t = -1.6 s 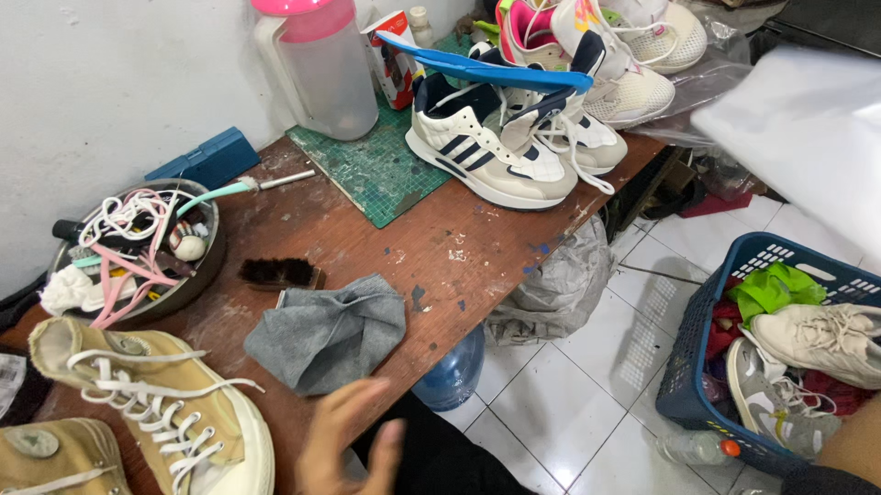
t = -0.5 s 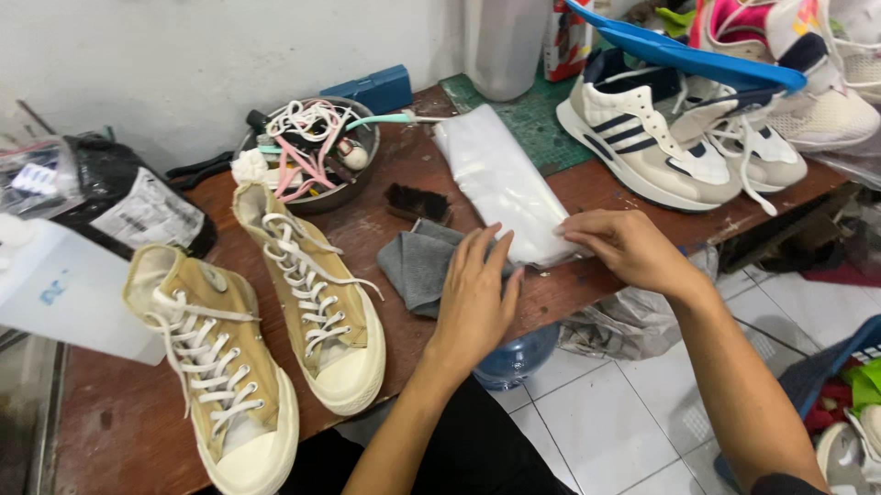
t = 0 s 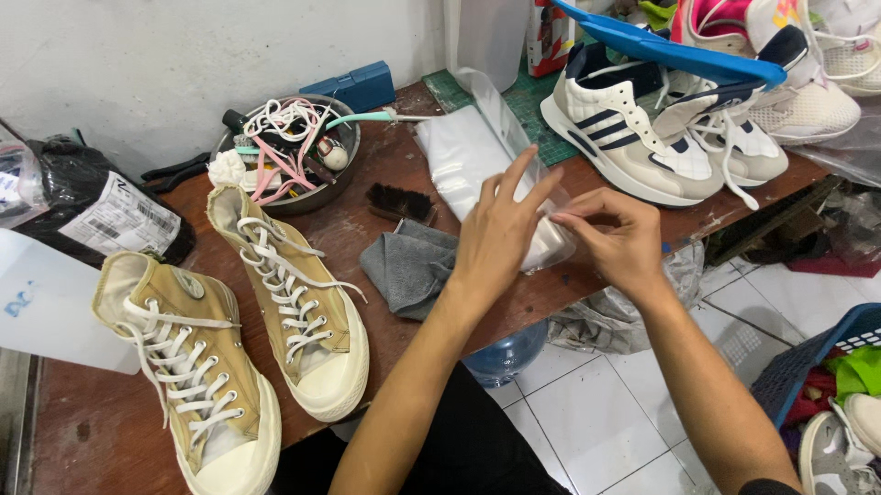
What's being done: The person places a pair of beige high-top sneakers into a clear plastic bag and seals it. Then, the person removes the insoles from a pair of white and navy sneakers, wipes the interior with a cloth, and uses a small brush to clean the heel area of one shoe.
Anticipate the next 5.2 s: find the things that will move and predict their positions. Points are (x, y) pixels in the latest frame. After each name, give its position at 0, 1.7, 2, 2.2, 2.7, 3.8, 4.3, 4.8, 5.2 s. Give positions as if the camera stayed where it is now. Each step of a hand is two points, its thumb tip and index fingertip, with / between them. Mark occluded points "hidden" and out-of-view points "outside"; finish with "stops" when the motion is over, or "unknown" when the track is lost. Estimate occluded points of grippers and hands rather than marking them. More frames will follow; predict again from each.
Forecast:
stack of clear plastic bags: (485, 179) (474, 156) (446, 102) (455, 121) stops
single clear zip bag: (507, 144) hidden hidden (227, 412) (338, 380) (391, 354) (159, 292) (88, 301) (72, 300)
right hand: (550, 224)/(560, 221) (521, 163)/(528, 150) (486, 118)/(498, 84) (401, 177)/(400, 158) (351, 315)/(358, 323) (398, 350)/(404, 358) (276, 230)/(278, 249) (82, 270)/(128, 260) (80, 200)/(101, 193)

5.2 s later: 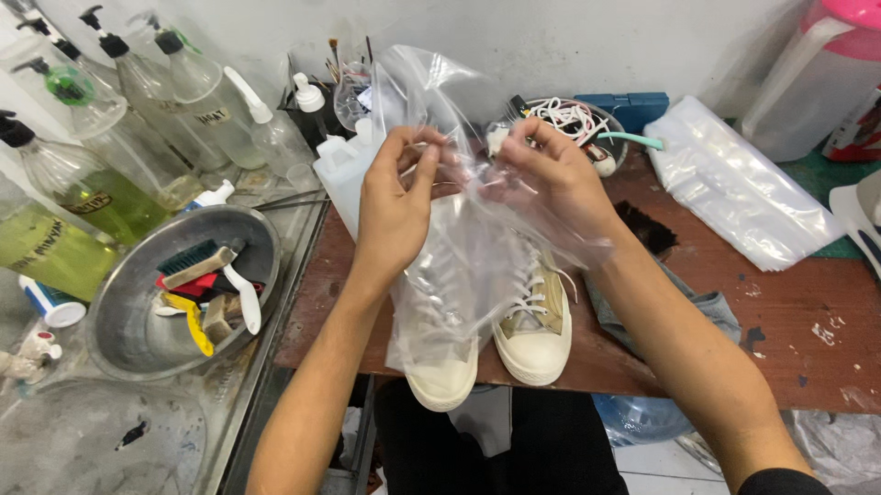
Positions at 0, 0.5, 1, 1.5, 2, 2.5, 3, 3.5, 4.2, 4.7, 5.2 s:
single clear zip bag: (454, 213) (469, 219) (470, 159) (510, 133) (472, 111) (352, 26) (354, 19) (490, 88) (505, 91) (519, 111) (542, 162)
beige high-top sneaker: (438, 316) (438, 316) (438, 316) (438, 316) (438, 316) (438, 316) (440, 294) (590, 249) (744, 145) (684, 164) (586, 149)
beige high-top sneaker: (527, 296) (527, 296) (527, 296) (527, 296) (527, 296) (527, 296) (522, 287) (690, 322) (717, 261) (649, 273) (592, 271)
left hand: (431, 154)/(442, 146) (467, 162)/(471, 145) (400, 108)/(412, 108) (656, 224)/(637, 164) (470, 109)/(526, 64) outside outside outside (616, 190)/(645, 138) (697, 144)/(700, 127) (731, 157)/(751, 146)
right hand: (501, 148)/(508, 146) (473, 153)/(481, 170) (584, 137)/(588, 137) (469, 168)/(470, 77) (479, 170)/(470, 157) (544, 163)/(466, 173) (488, 217)/(476, 217) (803, 214)/(797, 205) (830, 208)/outside (757, 231)/(768, 264) (689, 247)/(702, 282)

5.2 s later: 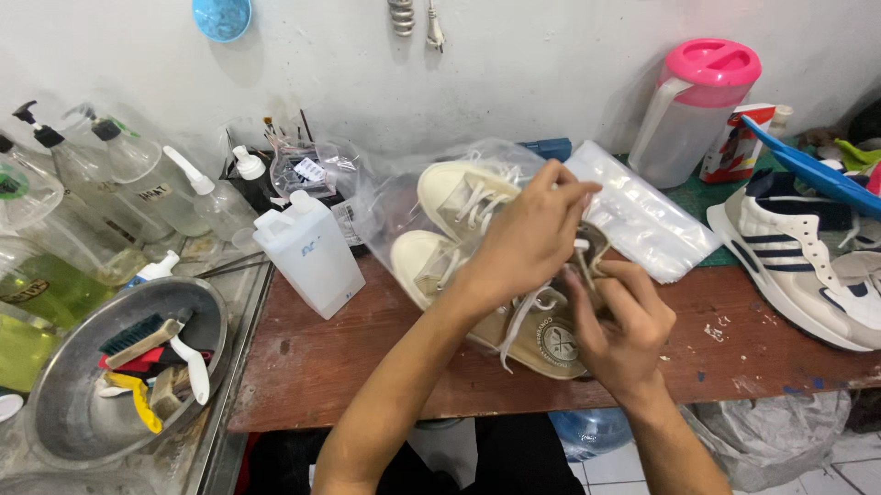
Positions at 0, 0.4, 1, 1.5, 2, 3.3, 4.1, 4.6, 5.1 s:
single clear zip bag: (447, 220) (469, 200) (470, 231) (510, 285) (487, 325) (498, 314) (495, 317) (491, 317) (488, 315)
beige high-top sneaker: (482, 206) (503, 193) (485, 214) (466, 226) (444, 250) (449, 266) stops
beige high-top sneaker: (502, 305) (459, 261) (459, 285) (445, 294) (430, 317) (440, 326) stops
left hand: (583, 209)/(600, 197) (581, 244)/(591, 213) (463, 332)/(465, 314) (586, 370)/(580, 319) (537, 476)/(564, 433) (528, 439)/(534, 435) (526, 428)/(537, 427) (517, 425)/(526, 426) (519, 421)/(527, 418)
right hand: (572, 278)/(586, 306) (550, 291)/(563, 307) (531, 274)/(541, 302) (495, 281)/(509, 283) (466, 288)/(458, 284) (640, 285)/(635, 282) (541, 429)/(540, 411) (549, 426)/(547, 411) (553, 471)/(567, 435)

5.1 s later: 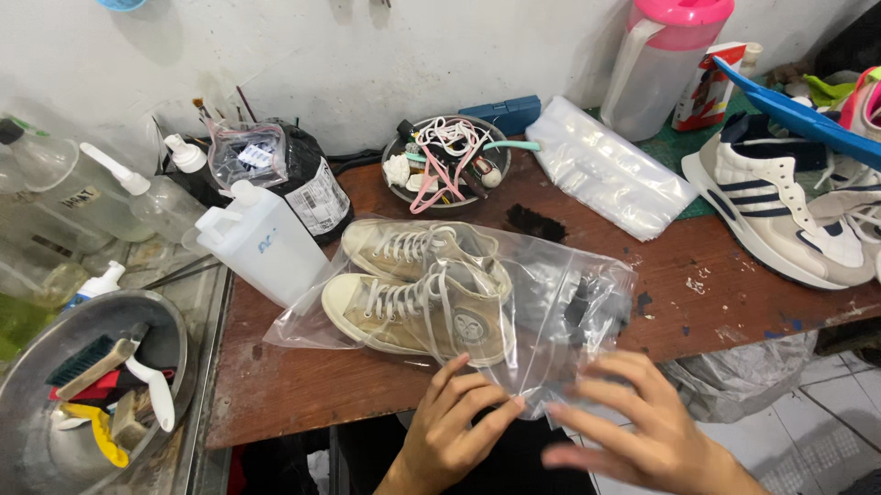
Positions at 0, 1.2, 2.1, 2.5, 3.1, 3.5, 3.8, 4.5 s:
single clear zip bag: (468, 302) (462, 310) (460, 310) (463, 311) (461, 312) (462, 310) (440, 346) outside
beige high-top sneaker: (420, 249) (420, 249) (420, 249) (420, 249) (420, 249) (420, 249) (442, 268) outside
beige high-top sneaker: (416, 313) (416, 313) (416, 313) (416, 313) (416, 313) (416, 313) (415, 327) outside
left hand: (511, 412)/(519, 408) (509, 415)/(507, 418) (507, 411)/(503, 416) (501, 410)/(498, 416) (495, 413)/(490, 423) (487, 446)/(479, 443) (467, 449)/(498, 399) outside
right hand: (550, 458)/(563, 422) (559, 423)/(536, 408) (520, 423)/(512, 398) (515, 388)/(515, 375) (511, 373)/(509, 359) (532, 357)/(529, 349) (534, 393)/(511, 367) unknown

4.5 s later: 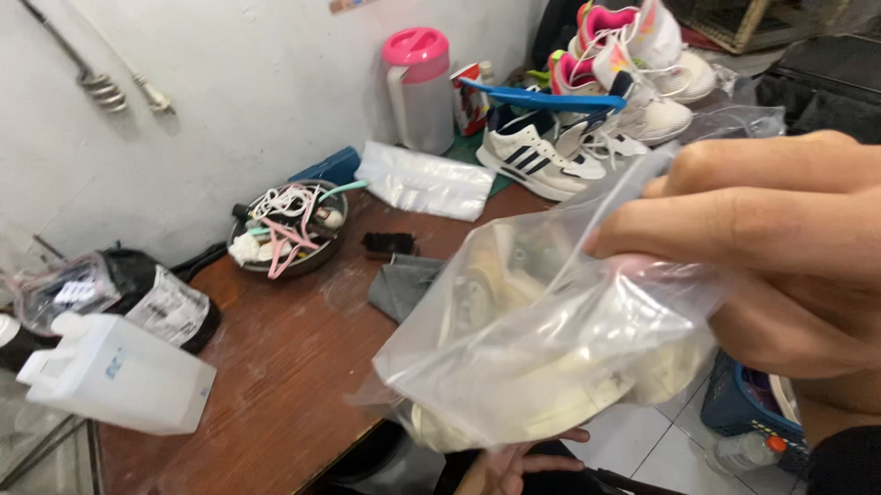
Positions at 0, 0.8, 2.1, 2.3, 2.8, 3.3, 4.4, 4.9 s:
single clear zip bag: (544, 316) outside hidden hidden hidden hidden hidden hidden
beige high-top sneaker: (606, 309) outside hidden hidden hidden hidden hidden hidden
beige high-top sneaker: (509, 344) outside hidden hidden hidden hidden hidden hidden
grey cloth: (406, 286) (406, 286) (431, 298) (433, 298) (501, 194) stops
pair of blue insoles: (544, 98) (544, 98) (533, 97) (534, 97) (491, 64) (358, 311) (281, 227) (274, 227)
white and navy sneaker: (534, 161) (534, 161) (534, 161) (534, 161) (534, 161) (534, 161) (549, 169) (550, 144)
white and navy sneaker: (606, 142) (606, 142) (606, 142) (606, 142) (606, 142) (606, 142) (624, 144) (627, 93)
left hand: (514, 489)/(570, 448) (701, 416)/(718, 414) (433, 331)/(436, 304) (435, 323)/(429, 299) (460, 218)/(440, 192) (365, 321)/(377, 315) (291, 268)/(249, 241) (450, 259)/(435, 217)
right hand: (601, 261)/(586, 238) outside (552, 127)/(555, 97) (549, 126)/(555, 116) (495, 133)/(501, 87) (511, 144)/(514, 117) (552, 140)/(552, 125) (578, 111)/(567, 99)

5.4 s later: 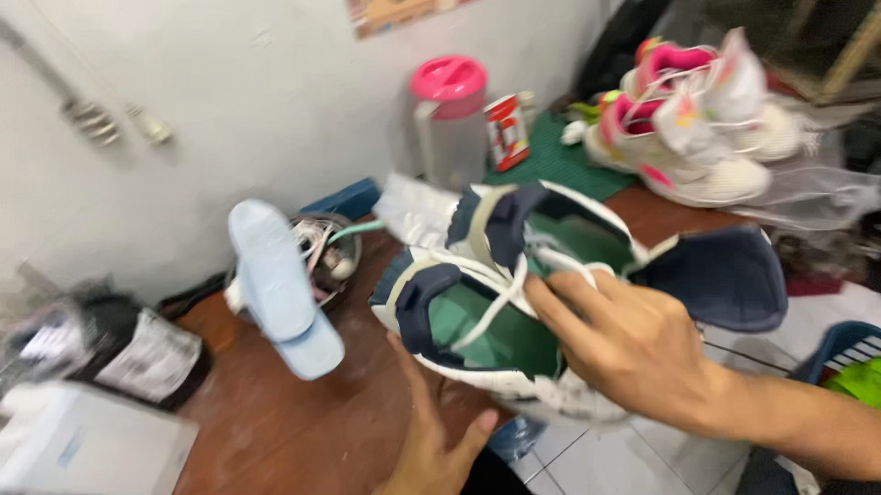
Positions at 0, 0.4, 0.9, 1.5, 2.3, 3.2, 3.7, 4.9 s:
pair of blue insoles: (282, 289) (282, 289) (282, 289) (225, 367) (204, 360) (251, 251) stops
white and navy sneaker: (489, 344) outside (308, 465) stops
white and navy sneaker: (592, 247) (442, 383) (382, 386) (389, 402) (389, 402) (389, 402) (374, 406) (388, 397)
left hand: (494, 416)/(398, 341) outside (223, 485)/(199, 448) (228, 488)/(200, 459) (213, 485)/(191, 456) (215, 484)/(195, 454) stops
right hand: (577, 303)/(531, 287) (410, 460)/(396, 445) (302, 404)/(290, 406) (289, 361)/(270, 318) (253, 336)/(243, 337) (321, 434)/(281, 395) (311, 412)/(266, 395) (341, 393)/(311, 364)

